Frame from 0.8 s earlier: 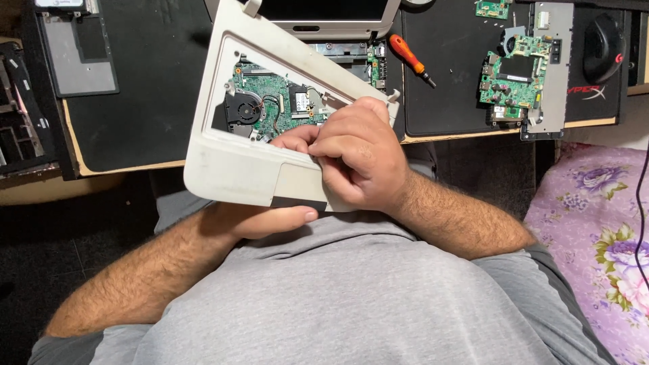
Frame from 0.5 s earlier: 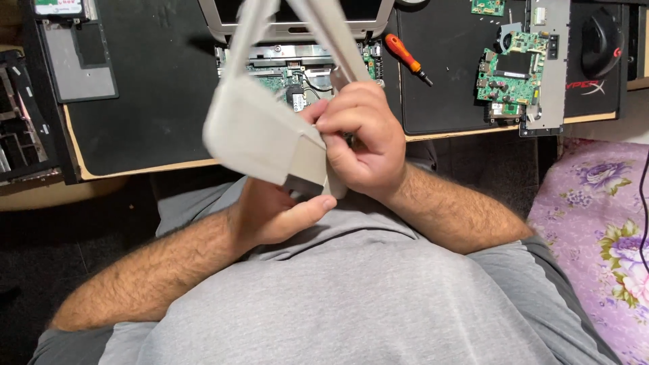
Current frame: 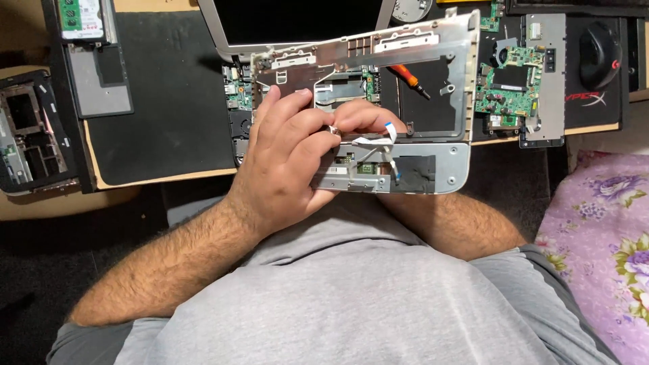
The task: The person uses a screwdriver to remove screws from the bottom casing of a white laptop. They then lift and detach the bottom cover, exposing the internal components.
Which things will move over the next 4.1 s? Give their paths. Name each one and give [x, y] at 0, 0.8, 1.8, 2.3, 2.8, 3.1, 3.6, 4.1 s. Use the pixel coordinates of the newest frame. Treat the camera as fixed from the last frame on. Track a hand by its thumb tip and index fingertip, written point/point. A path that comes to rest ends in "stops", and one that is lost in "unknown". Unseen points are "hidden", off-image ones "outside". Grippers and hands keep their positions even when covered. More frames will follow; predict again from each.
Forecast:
white laptop palmrest cover: [357, 117] [346, 110] [92, 126] [111, 148] [109, 155] [112, 154] [125, 157] [224, 150]
left hand: [341, 167]/[334, 138] [335, 140]/[332, 129] [119, 183]/[87, 133] [61, 180]/[92, 141] [80, 185]/[117, 155] [88, 182]/[117, 155] [94, 206]/[126, 163] [194, 191]/[231, 158]
right hand: [360, 143]/[344, 129] [361, 123]/[338, 115] [354, 151]/[356, 147] [355, 149]/[356, 157] [356, 146]/[356, 154] [352, 152]/[355, 151] [367, 151]/[368, 141] [312, 186]/[295, 164]

